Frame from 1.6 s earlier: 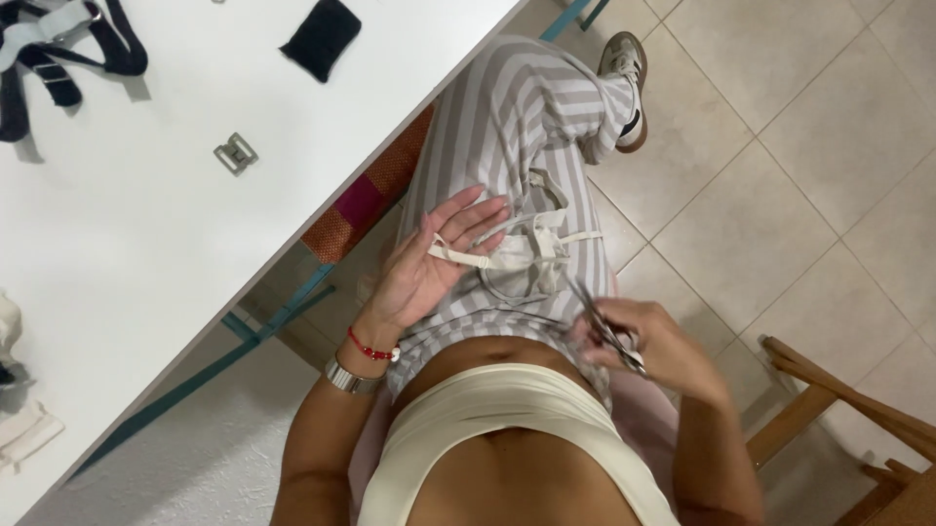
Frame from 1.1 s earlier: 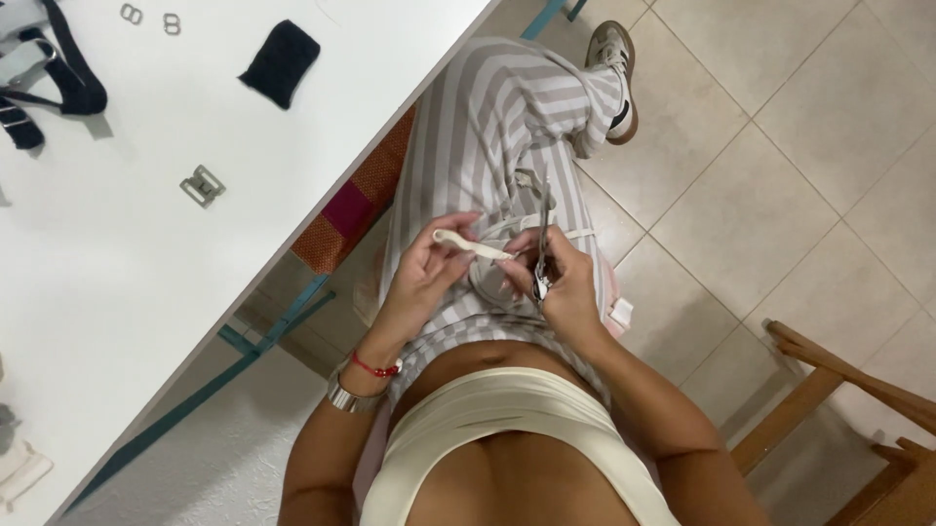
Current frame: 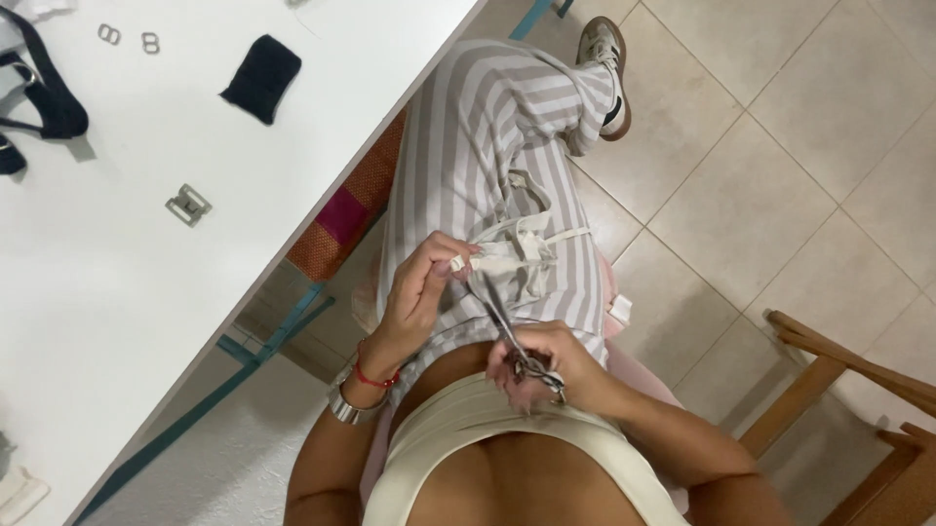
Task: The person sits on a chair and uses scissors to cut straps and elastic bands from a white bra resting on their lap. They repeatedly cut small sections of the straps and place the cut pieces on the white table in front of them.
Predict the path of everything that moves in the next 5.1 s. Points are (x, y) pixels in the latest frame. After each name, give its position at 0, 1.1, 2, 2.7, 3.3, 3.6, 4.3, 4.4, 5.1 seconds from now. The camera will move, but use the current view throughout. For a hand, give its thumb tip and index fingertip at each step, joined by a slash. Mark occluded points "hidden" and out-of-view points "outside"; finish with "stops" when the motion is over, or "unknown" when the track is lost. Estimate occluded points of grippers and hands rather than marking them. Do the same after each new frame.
metal scissors: (509, 336) (551, 273) (536, 299) (535, 328) (549, 302) (547, 289) (534, 308) (542, 300) (508, 311)
white bra strap: (462, 263) (480, 278) (486, 312) (500, 324) (510, 333) (502, 305) (516, 327) (516, 326) (497, 319)
left hand: (442, 263)/(462, 279) (482, 281)/(489, 289) (484, 305)/(468, 333) (512, 402)/(528, 420) (493, 325)/(506, 307) (492, 307)/(507, 309) (491, 339)/(492, 356) (483, 341)/(484, 359) outside
right hand: (509, 402)/(496, 371) (488, 303)/(506, 277) (505, 316)/(515, 313) (505, 351)/(513, 354) (513, 338)/(525, 341) (511, 302)/(516, 296) (502, 338)/(503, 315) (509, 327)/(509, 314) (484, 325)/(481, 320)

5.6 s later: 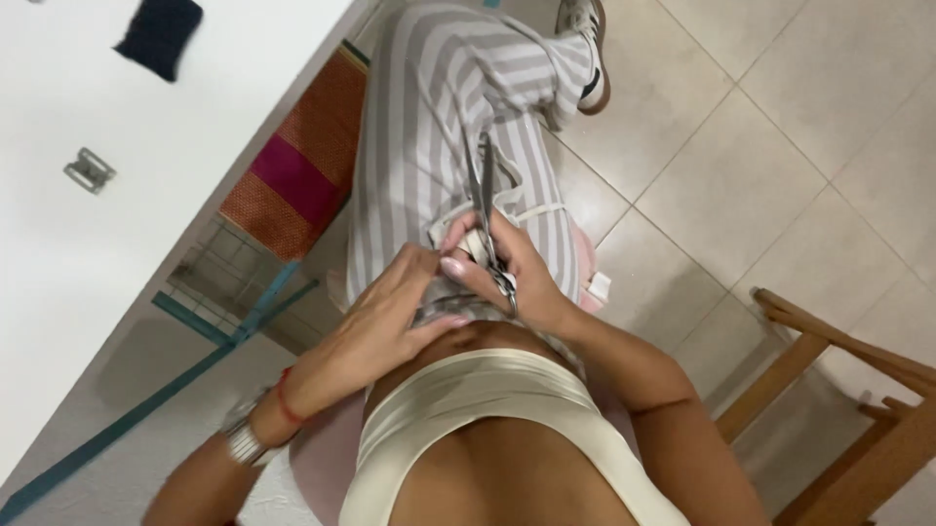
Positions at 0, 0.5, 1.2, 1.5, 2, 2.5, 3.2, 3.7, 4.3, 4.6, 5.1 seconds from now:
metal scissors: (487, 234) (517, 210) (519, 280) (543, 301) (536, 331) (518, 333) (477, 279) (479, 300) (516, 220) (538, 212) (533, 172)
white bra strap: (472, 245) (427, 228) (409, 258) (385, 256) (388, 284) (385, 281) (403, 276) (387, 289) (449, 247) (470, 240) (473, 200)
left hand: (473, 327)/(459, 269) (476, 249)/(473, 238) (393, 252)/(392, 244) (346, 241)/(347, 229) (335, 265)/(335, 253) (331, 249)/(331, 241) (429, 304)/(427, 292) (414, 317)/(417, 307) (441, 283)/(441, 317) (435, 307)/(438, 341) (446, 259)/(473, 274)
right hand: (443, 266)/(443, 245) (472, 241)/(491, 211) (492, 289)/(509, 291) (510, 302)/(532, 308) (506, 336)/(526, 342) (491, 338)/(509, 343) (441, 308)/(448, 271) (454, 320)/(465, 297) (460, 244)/(499, 246) (457, 238)/(509, 242) (469, 188)/(516, 193)

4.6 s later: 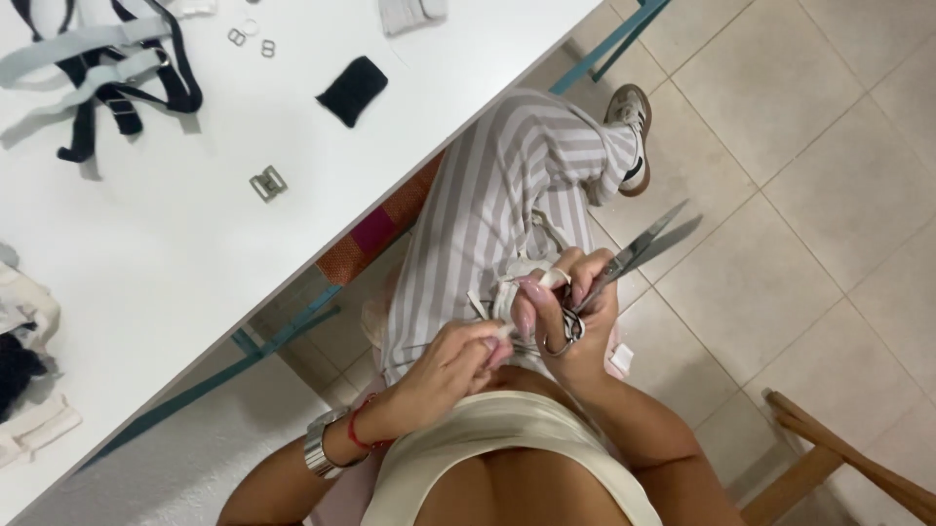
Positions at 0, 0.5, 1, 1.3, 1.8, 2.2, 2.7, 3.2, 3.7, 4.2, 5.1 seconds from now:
metal scissors: (607, 275) (607, 241) (591, 232) (610, 263) (589, 274) (585, 272) (532, 381) stops
white bra strap: (538, 289) (549, 255) (534, 265) (514, 276) (509, 293) (504, 294) (477, 296) (478, 297) (478, 298) (482, 301) (489, 304)
small white strap slider: hidden (522, 305) (529, 314) (521, 298) (507, 294) (502, 295) (482, 295) (484, 296) (484, 297) (488, 300) (497, 305)
left hand: (491, 345)/(490, 376) (517, 303)/(535, 320) (523, 293)/(540, 309) (518, 281)/(519, 289) (501, 292)/(516, 269) (497, 296)/(491, 296) (470, 294)/(455, 303) (471, 294)/(463, 299) (469, 295)/(463, 299) (473, 298)/(467, 301) (482, 303)/(476, 306)
right hand: (532, 286)/(576, 297) (551, 245)/(587, 256) (528, 253)/(559, 252) (538, 285)/(568, 271) (517, 303)/(544, 289) (522, 295)/(539, 274) (530, 429)/(496, 439) (587, 441)/(504, 441) (585, 431)/(507, 441) (584, 435)/(506, 440) (568, 440)/(499, 427)

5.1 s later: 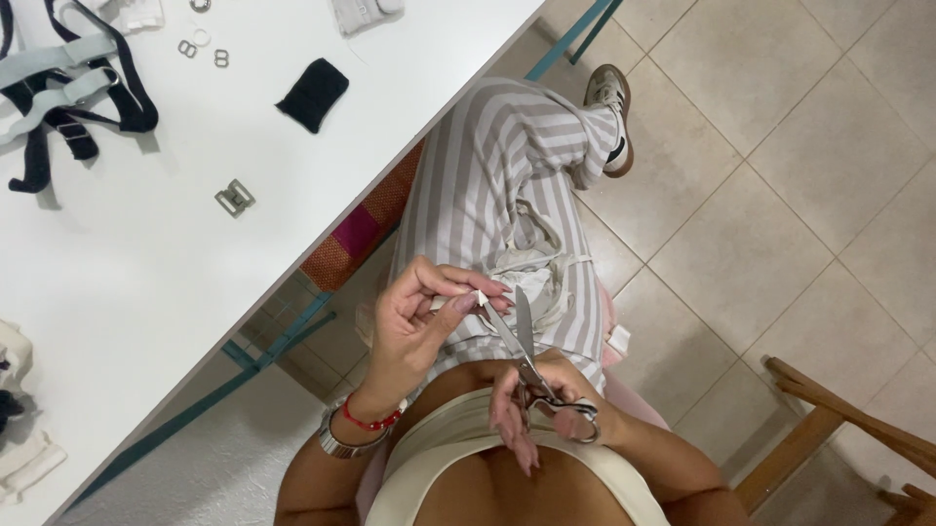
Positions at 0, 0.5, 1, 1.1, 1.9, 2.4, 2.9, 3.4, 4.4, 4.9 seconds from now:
metal scissors: (529, 368) (503, 355) (501, 362) (502, 363) (501, 366) (502, 372) (504, 368) (502, 367) (503, 377) (510, 380)
white bra strap: (474, 298) (447, 296) (449, 299) (449, 298) (452, 303) (454, 306) (453, 304) (445, 301) (449, 306) (464, 320)
left hand: (466, 297)/(460, 301) (477, 298)/(463, 275) (468, 303)/(460, 286) (469, 304)/(463, 288) (471, 308)/(465, 294) (467, 304)/(460, 294) (471, 309)/(468, 298) (467, 307)/(461, 294) (466, 309)/(464, 299) (479, 324)/(474, 314)
right hand: (562, 428)/(496, 420) (489, 423)/(479, 385) (499, 435)/(478, 392) (495, 435)/(477, 392) (498, 434)/(476, 394) (500, 438)/(477, 397) (501, 437)/(476, 396) (500, 437)/(477, 395) (495, 444)/(475, 397) (503, 447)/(481, 400)

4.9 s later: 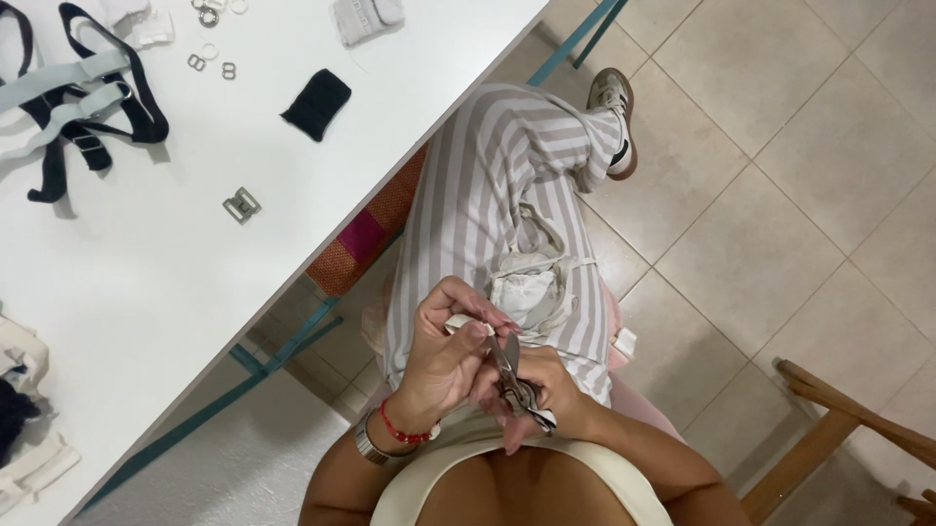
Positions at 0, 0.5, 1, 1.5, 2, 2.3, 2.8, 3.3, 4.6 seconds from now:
metal scissors: (512, 381) (520, 359) (526, 295) (478, 237) outside outside outside outside outside
white bra strap: (465, 321) (474, 324) (475, 297) (420, 263) (202, 12) outside outside outside outside
small white strap slider: hidden hidden hidden (407, 283) (220, 41) outside outside outside outside
left hand: (479, 325)/(475, 316) (504, 326)/(494, 302) (472, 274)/(457, 255) (421, 265)/(385, 246) (201, 14)/(200, 12) outside outside outside (201, 79)/(217, 35)
right hand: (505, 448)/(483, 401) (517, 425)/(492, 386) (473, 309)/(488, 282) (425, 281)/(428, 271) (263, 41)/(253, 44) outside outside outside outside

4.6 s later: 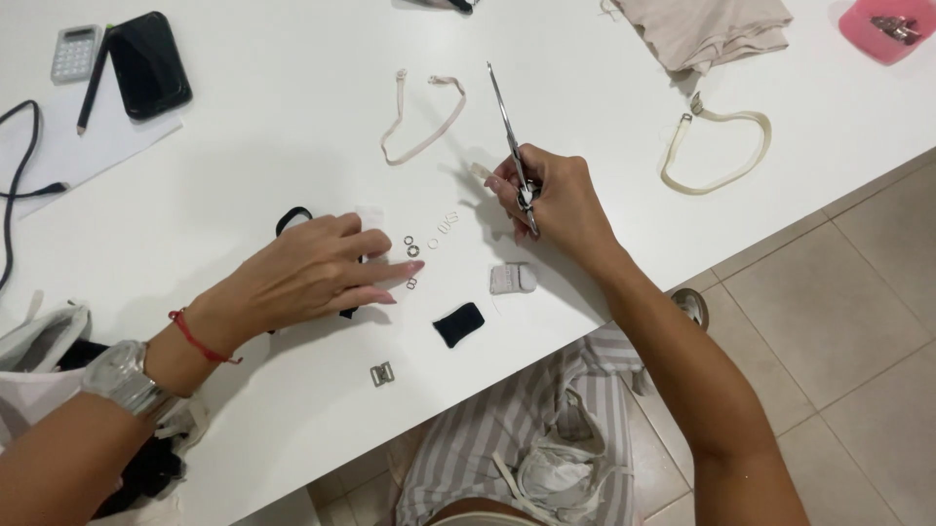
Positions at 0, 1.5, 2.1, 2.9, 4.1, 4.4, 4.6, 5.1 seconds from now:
metal scissors: (515, 152) (519, 149) (525, 147) (160, 338) (678, 504) (620, 519) outside outside
white bra: (557, 468) (557, 468) (557, 468) (557, 468) (551, 475) (524, 502) (527, 507) (517, 420)
white bra strap: (481, 174) (483, 167) (486, 155) (152, 349) (195, 405) (205, 418) stops
left hand: (395, 302)/(411, 268) (407, 318)/(434, 281) (448, 493)/(463, 427) outside (548, 477)/(542, 477) (509, 497)/(502, 481) outside/(504, 513) (474, 427)/(499, 419)
right hand: (493, 188)/(497, 190) (497, 186)/(503, 188) (491, 172)/(503, 181) (137, 386)/(157, 368) (628, 491)/(654, 483) (574, 508)/(600, 522) outside outside/(534, 463)

